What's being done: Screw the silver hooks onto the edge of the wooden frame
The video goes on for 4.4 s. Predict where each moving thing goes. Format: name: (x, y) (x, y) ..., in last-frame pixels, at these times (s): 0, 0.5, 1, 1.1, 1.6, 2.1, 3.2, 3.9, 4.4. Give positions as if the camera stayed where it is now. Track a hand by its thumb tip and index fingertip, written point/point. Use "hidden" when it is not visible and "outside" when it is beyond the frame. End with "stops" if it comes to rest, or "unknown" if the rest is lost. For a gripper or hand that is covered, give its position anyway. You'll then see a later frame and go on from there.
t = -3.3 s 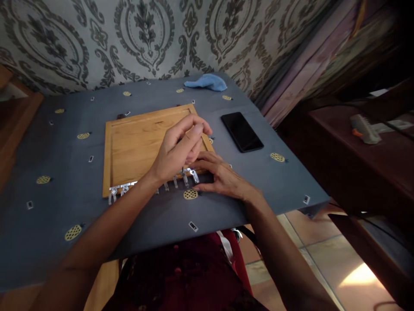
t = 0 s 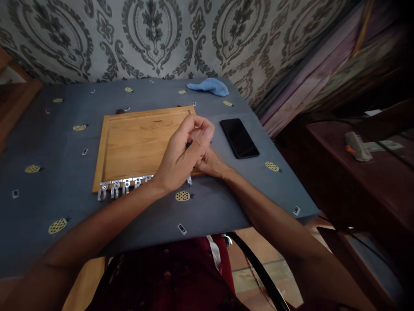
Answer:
left hand: (217, 128)/(211, 135) (217, 123)/(216, 132) (222, 127)/(220, 149) (219, 125)/(219, 147) (213, 122)/(212, 141) (216, 117)/(214, 140) (168, 128)/(168, 136) (166, 130)/(168, 136) (172, 131)/(176, 144)

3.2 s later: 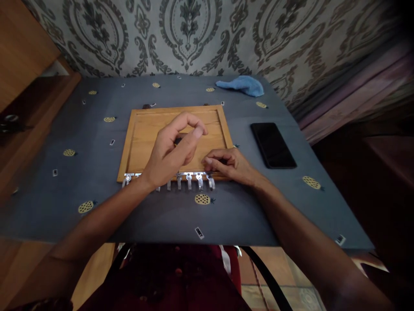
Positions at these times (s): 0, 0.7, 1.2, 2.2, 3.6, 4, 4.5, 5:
small screwdriver: (179, 169) (179, 170) (182, 172) (182, 163) (188, 167) (189, 168) (184, 165) (176, 164)
left hand: (209, 128)/(204, 136) (203, 130)/(203, 136) (213, 131)/(212, 146) (190, 105)/(192, 125) (189, 121)/(192, 140) (192, 123)/(193, 141) (177, 111)/(184, 137) (177, 113)/(184, 137)

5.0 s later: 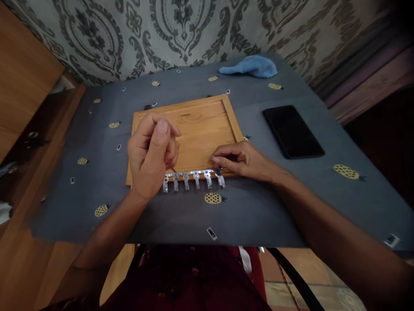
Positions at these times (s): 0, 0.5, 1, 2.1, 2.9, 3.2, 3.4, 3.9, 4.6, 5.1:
small screwdriver: (173, 169) (171, 172) (171, 173) (158, 174) (152, 177) hidden hidden hidden hidden (143, 174)
left hand: (168, 115)/(180, 139) (173, 121)/(183, 142) (177, 124)/(187, 142) (160, 120)/(170, 131) (153, 130)/(165, 140) (156, 133)/(169, 143) (156, 133)/(168, 143) (161, 135)/(174, 144) (154, 129)/(167, 138) (119, 119)/(137, 133)
right hand: (211, 160)/(214, 168) (210, 160)/(214, 169) (210, 161)/(215, 169) (208, 155)/(207, 159) (173, 168)/(170, 173) (174, 167)/(172, 174) (175, 167)/(171, 175) (176, 169)/(173, 174) (176, 168)/(170, 174) (176, 167)/(169, 172)

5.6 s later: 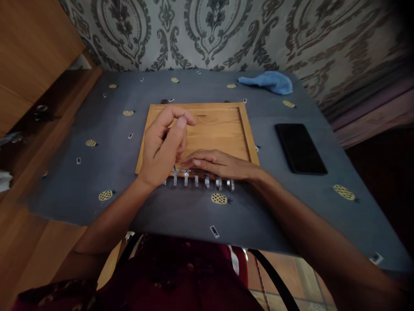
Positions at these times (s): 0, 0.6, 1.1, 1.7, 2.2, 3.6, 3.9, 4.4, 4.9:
small screwdriver: (175, 167) hidden hidden (176, 167) hidden (165, 165) (170, 166) (173, 167) (175, 163)
left hand: (189, 116)/(194, 127) (191, 119)/(196, 128) (192, 119)/(196, 129) (189, 117)/(195, 128) (187, 113)/(192, 130) (152, 112)/(162, 128) (160, 115)/(170, 131) (172, 116)/(178, 128) (191, 117)/(191, 124)

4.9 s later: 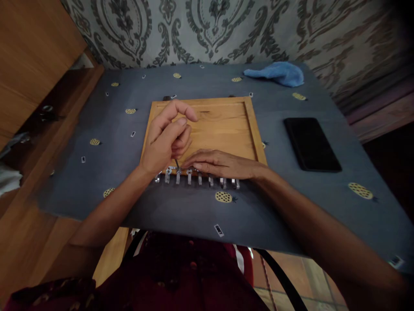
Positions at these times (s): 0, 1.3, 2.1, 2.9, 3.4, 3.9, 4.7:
small screwdriver: (177, 162) (174, 164) (171, 162) (154, 159) (159, 163) (160, 165) hidden
left hand: (193, 113)/(193, 121) (176, 117)/(178, 127) (165, 113)/(169, 123) (154, 109)/(159, 116) (162, 115)/(167, 121) (169, 120)/(171, 126) (166, 117)/(171, 124)
right hand: (193, 167)/(181, 170) (194, 168)/(180, 170) (194, 168)/(181, 170) (193, 168)/(180, 170) (193, 168)/(181, 170) (190, 166)/(179, 167) (176, 165)/(165, 167)

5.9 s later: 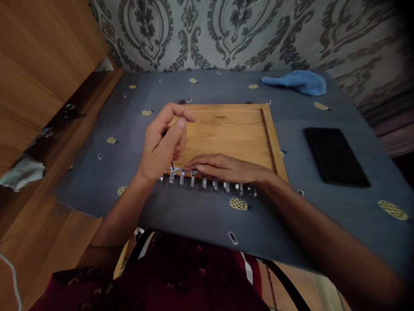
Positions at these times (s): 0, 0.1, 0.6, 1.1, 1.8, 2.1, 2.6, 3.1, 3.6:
small screwdriver: (172, 164) (172, 165) (173, 168) (171, 165) (167, 162) (165, 161) (155, 159) stops
left hand: (187, 115)/(191, 122) (188, 116)/(191, 122) (194, 122)/(197, 126) (181, 117)/(187, 125) (186, 119)/(190, 125) (181, 120)/(186, 126) (161, 112)/(166, 121) (165, 115)/(169, 122) (168, 118)/(175, 124)
right hand: (195, 168)/(182, 171) (195, 169)/(182, 172) (195, 169)/(182, 172) (181, 165)/(173, 170) (178, 164)/(175, 172) (179, 165)/(175, 173) (180, 166)/(171, 167) stops

